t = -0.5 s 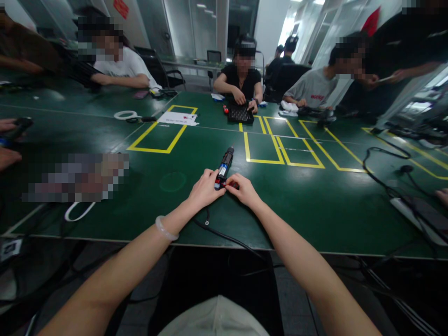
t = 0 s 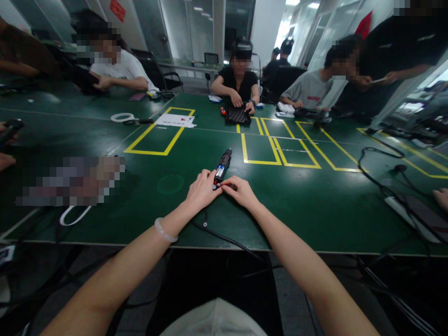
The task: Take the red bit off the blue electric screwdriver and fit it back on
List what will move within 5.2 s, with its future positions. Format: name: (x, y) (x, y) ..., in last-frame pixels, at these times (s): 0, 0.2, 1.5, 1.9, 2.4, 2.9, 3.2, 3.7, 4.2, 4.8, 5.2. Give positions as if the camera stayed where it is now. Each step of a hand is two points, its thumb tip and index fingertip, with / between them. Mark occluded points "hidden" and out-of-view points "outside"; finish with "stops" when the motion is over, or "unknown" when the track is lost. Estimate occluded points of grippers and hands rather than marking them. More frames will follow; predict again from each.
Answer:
blue and black electric screwdriver: (222, 168) (218, 165) (178, 151) (176, 157) (176, 157) (177, 155) (185, 157) (216, 168) (222, 170) (222, 168) (206, 162)
small red bit: (217, 186) (210, 182) (177, 164) (197, 172) (224, 183) (224, 183) (223, 184) (222, 185) (220, 187) (219, 186) (201, 177)
left hand: (222, 188)/(218, 175) (218, 184)/(213, 172) (181, 164)/(178, 162) (223, 178)/(226, 177) (226, 183)/(223, 181) (182, 173)/(171, 164) (191, 176)/(182, 167) (217, 188)/(213, 171) (221, 191)/(219, 173) (222, 186)/(219, 172) (208, 177)/(202, 165)

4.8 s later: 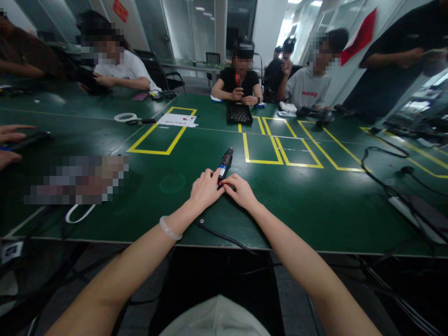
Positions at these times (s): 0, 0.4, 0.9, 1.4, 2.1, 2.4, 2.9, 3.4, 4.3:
blue and black electric screwdriver: (224, 167) (208, 160) (183, 153) (183, 151) (181, 157) (181, 157) (183, 154) (205, 161) (223, 168)
small red bit: (221, 185) (203, 175) (193, 170) (182, 163) (227, 185) (226, 184) (226, 184) (225, 182) (219, 186)
left hand: (223, 185)/(221, 171) (210, 176)/(204, 164) (186, 167)/(177, 157) (186, 164)/(183, 160) (229, 183)/(225, 182) (224, 182)/(223, 179) (188, 171)/(178, 162) (207, 181)/(201, 170) (222, 189)/(218, 178)
right hand: (224, 186)/(220, 185) (230, 183)/(226, 180) (229, 184)/(225, 183) (228, 184)/(224, 184) (226, 181)/(227, 183) (226, 186)/(228, 184) (228, 184)/(229, 183) (228, 184)/(228, 183) (222, 188)/(221, 190)

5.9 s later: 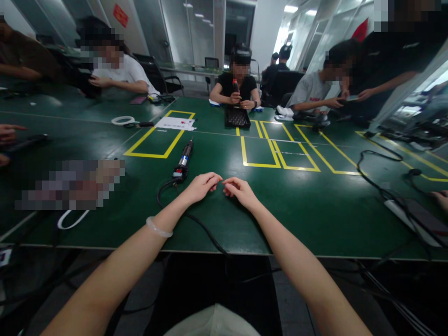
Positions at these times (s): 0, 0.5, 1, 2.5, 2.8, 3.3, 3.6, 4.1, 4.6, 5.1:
blue and black electric screwdriver: (184, 161) (184, 161) (186, 158) (218, 174) (219, 174) (207, 166) (187, 157) (173, 152) (171, 157) (171, 157)
small red bit: (213, 188) (224, 186) (222, 187) (216, 191) (215, 191) (202, 180) (192, 175) (176, 166) (211, 178) (225, 187)
left hand: (218, 178)/(220, 181) (224, 185)/(221, 186) (195, 169)/(186, 156) (218, 195)/(214, 181) (218, 193)/(214, 181) (208, 182)/(201, 171) (189, 172)/(181, 163) (178, 169)/(173, 159) (213, 173)/(215, 173) (227, 185)/(224, 183)
right hand: (224, 185)/(223, 186) (223, 187)/(226, 186) (223, 189)/(226, 187) (220, 193)/(219, 194) (219, 193)/(217, 195) (223, 189)/(221, 191) (223, 189)/(221, 192) (224, 189)/(222, 191) (225, 187)/(223, 188) (226, 184)/(229, 184)

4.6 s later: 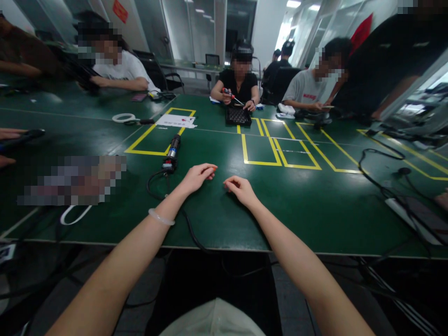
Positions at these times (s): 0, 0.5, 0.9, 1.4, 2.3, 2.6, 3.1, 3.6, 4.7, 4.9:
blue and black electric screwdriver: (172, 153) (172, 153) (172, 153) (172, 152) (215, 166) (221, 170) (221, 169) (214, 162) (184, 155) (184, 155)
small red bit: (212, 175) (226, 184) (224, 183) (223, 184) (223, 184) (223, 184) (220, 186) (209, 175) (214, 171) (217, 174)
left hand: (214, 170)/(216, 170) (228, 182)/(225, 180) (219, 176)/(217, 174) (176, 169)/(169, 161) (214, 187)/(212, 175) (218, 191)/(218, 179) (222, 188)/(218, 176) (214, 178)/(210, 165) (213, 171)/(216, 171) (227, 180)/(230, 173)

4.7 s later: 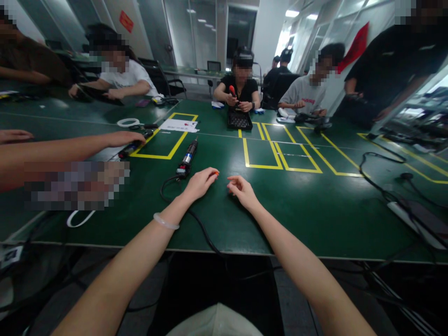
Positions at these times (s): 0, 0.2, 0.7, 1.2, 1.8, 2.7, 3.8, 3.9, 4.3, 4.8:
blue and black electric screwdriver: (188, 159) (188, 159) (188, 159) (189, 158) (201, 162) (224, 171) (225, 169) (223, 167) (194, 157) (185, 154)
small red bit: (216, 175) (219, 178) (228, 187) (225, 188) (225, 186) (227, 187) (222, 184) (218, 181) (202, 175) (184, 168)
left hand: (216, 175)/(219, 174) (229, 183)/(232, 176) (229, 187)/(227, 185) (192, 168)/(184, 163) (206, 179)/(198, 174) (226, 191)/(220, 179) (225, 186)/(220, 175) (223, 184)/(218, 173) (197, 171)/(189, 163) (189, 171)/(183, 164)

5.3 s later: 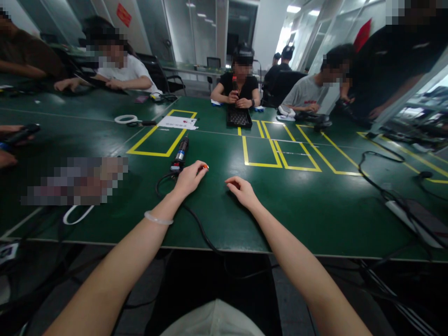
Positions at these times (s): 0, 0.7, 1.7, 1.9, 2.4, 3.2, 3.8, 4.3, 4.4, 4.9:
blue and black electric screwdriver: (181, 156) (181, 156) (181, 154) (183, 155) (217, 166) (227, 171) (216, 163) (192, 153) stops
small red bit: (206, 168) (225, 185) (224, 186) (224, 186) (224, 185) (223, 186) hidden hidden hidden hidden
left hand: (206, 169)/(207, 167) (226, 186)/(223, 185) (187, 169)/(174, 160) (188, 170)/(179, 163) (217, 185)/(210, 173) (225, 189)/(221, 177) (214, 178)/(209, 168) (192, 168)/(186, 158) (192, 170)/(187, 160) (206, 166)/(207, 166)

